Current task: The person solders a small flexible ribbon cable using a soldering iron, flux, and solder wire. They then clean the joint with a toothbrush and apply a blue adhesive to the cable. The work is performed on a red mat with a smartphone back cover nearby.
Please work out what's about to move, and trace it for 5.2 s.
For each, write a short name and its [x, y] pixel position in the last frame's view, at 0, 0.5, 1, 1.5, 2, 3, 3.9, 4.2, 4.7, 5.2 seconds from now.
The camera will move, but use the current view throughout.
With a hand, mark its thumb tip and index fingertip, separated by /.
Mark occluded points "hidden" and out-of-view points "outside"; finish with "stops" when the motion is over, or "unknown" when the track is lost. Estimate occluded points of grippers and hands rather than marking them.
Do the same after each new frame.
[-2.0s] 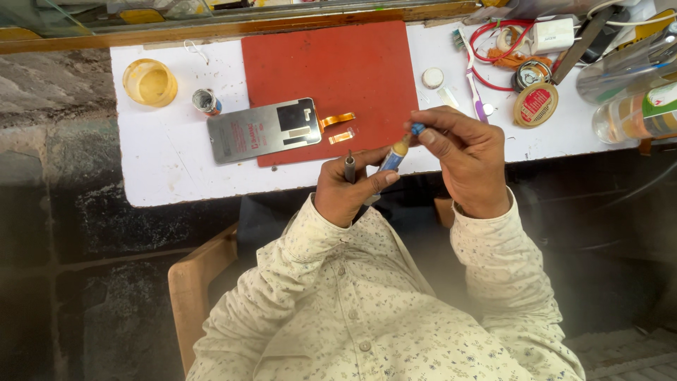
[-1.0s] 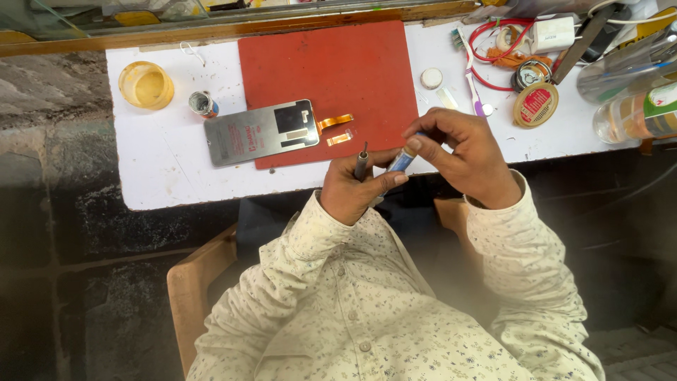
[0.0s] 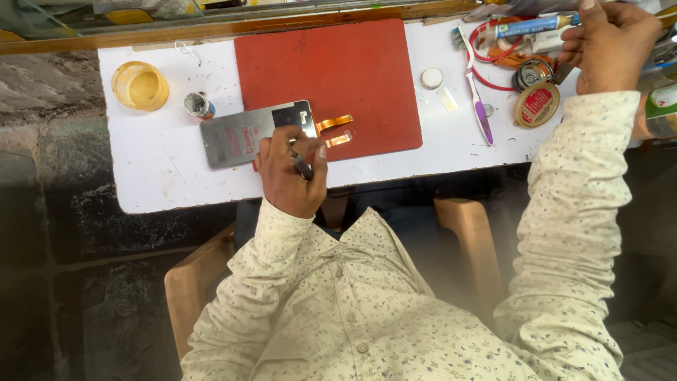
small blue syringe cap: [575, 18] [561, 21] stops
dark gray soldering iron: [301, 165] [319, 156] [319, 156] [319, 151] [229, 160] [206, 109] [222, 93] [229, 114] [266, 149] [271, 151]
thin metal scalpel blade: [436, 101] [431, 103] [431, 133] [430, 163] [427, 152] [351, 143] [329, 134] [337, 125] [323, 132] [329, 133]
small solder paste jar with orange and blue label: [199, 106] [199, 106] [199, 106] [199, 106] [199, 106] [247, 96] [246, 90] [275, 100] [307, 136] [311, 136]
left hand: [323, 151]/[321, 150] [333, 154]/[338, 126] [333, 156]/[338, 123] [333, 152]/[339, 119] [250, 142]/[251, 129] [245, 108]/[219, 105] [254, 100]/[230, 100] [276, 113]/[244, 117] [308, 147]/[275, 152] [313, 149]/[279, 154]
right hand: [586, 4]/[584, 10] [424, 109]/[430, 102] [435, 131]/[437, 127] [433, 177]/[441, 167] [430, 163]/[441, 160] [361, 144]/[363, 136] [345, 133]/[346, 126] [353, 123]/[355, 114] [352, 132]/[340, 119] [360, 135]/[348, 126]

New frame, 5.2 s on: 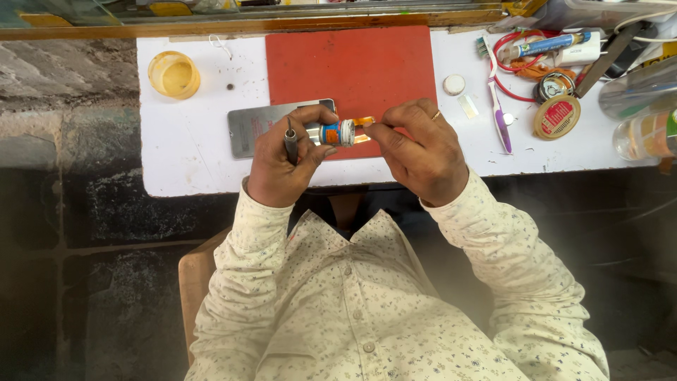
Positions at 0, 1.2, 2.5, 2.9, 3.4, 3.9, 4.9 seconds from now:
dark gray soldering iron: [292, 146] [229, 108] [330, 142] [347, 142] [362, 129] stops
thin metal scalpel blade: [360, 126] [389, 125] [383, 126] stops
small solder paste jar with orange and blue label: [334, 133] [257, 93] [249, 89] stops
left hand: [332, 147]/[300, 150] [266, 99]/[243, 95] [342, 146]/[351, 133] [346, 155]/[357, 136] [354, 144]/[356, 132] stops
right hand: [380, 136]/[371, 126] [402, 131]/[403, 123] [393, 133]/[394, 128] [387, 132]/[385, 126] [389, 132]/[388, 130] [394, 132]/[393, 127] [393, 137]/[387, 129]

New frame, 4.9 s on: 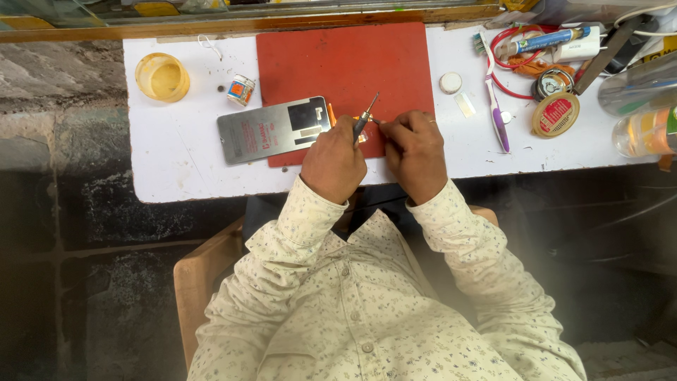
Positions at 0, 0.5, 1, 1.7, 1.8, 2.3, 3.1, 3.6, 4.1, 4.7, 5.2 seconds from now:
dark gray soldering iron: [361, 125] [360, 125] [357, 123] [411, 184] [425, 195] [433, 169] [428, 153] stops
thin metal scalpel blade: [376, 121] [380, 125] [460, 73] hidden hidden hidden hidden hidden hidden hidden hidden
left hand: [351, 143]/[352, 131] [353, 143]/[352, 131] [358, 139]/[352, 133] [412, 149]/[441, 170] [430, 157]/[450, 180] [347, 140]/[358, 113] [351, 146]/[360, 123] stops
right hand: [389, 136]/[384, 127] [388, 141]/[383, 127] [469, 98]/[488, 81] [401, 250]/[433, 207] [420, 246]/[452, 202] [420, 162]/[423, 145] [410, 141]/[410, 137] stops

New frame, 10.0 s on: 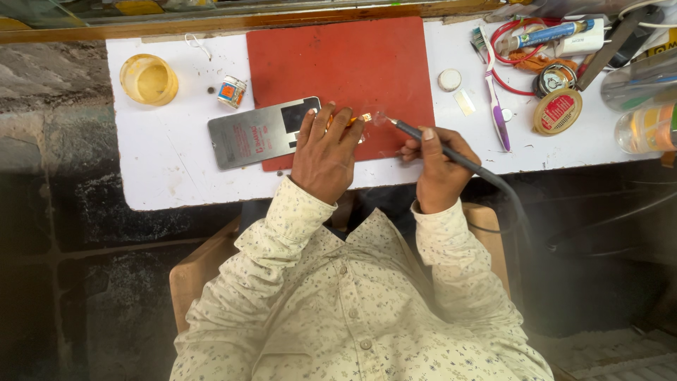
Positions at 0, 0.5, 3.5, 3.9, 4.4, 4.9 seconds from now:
dark gray soldering iron: [442, 148] [473, 152] hidden [456, 178] [440, 157] [436, 155]
left hand: [347, 142]/[359, 118] [296, 116]/[283, 81] [413, 215]/[412, 166] [360, 158]/[362, 142] [352, 149]/[356, 134] [357, 163]/[362, 153]
right hand: [428, 130]/[421, 132] [470, 133]/[461, 129] unknown

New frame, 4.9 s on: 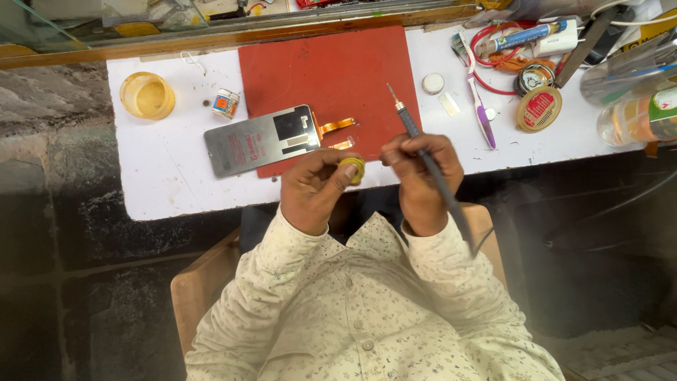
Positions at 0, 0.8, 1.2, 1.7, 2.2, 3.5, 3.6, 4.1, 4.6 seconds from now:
dark gray soldering iron: [425, 156] [432, 150] [432, 151] [430, 152] [430, 153] [419, 164] [417, 164] [411, 168] [409, 166]
yellow solder wire spool: [351, 169] [352, 149] [352, 149] [352, 150] [350, 150] [146, 137] stops
left hand: [350, 167]/[354, 158] [356, 152]/[355, 137] [355, 152]/[354, 138] [356, 154]/[353, 139] [353, 153]/[351, 139] [348, 153]/[346, 131] [352, 146]/[350, 123] [348, 150]/[349, 129] [347, 151]/[349, 131]
right hand: [397, 153]/[408, 142] [456, 141]/[420, 135] [456, 143]/[421, 136] [454, 145]/[419, 137] [454, 145]/[419, 139] [398, 147]/[398, 137] [394, 146]/[395, 137] [385, 149]/[387, 141] [385, 147]/[386, 139]

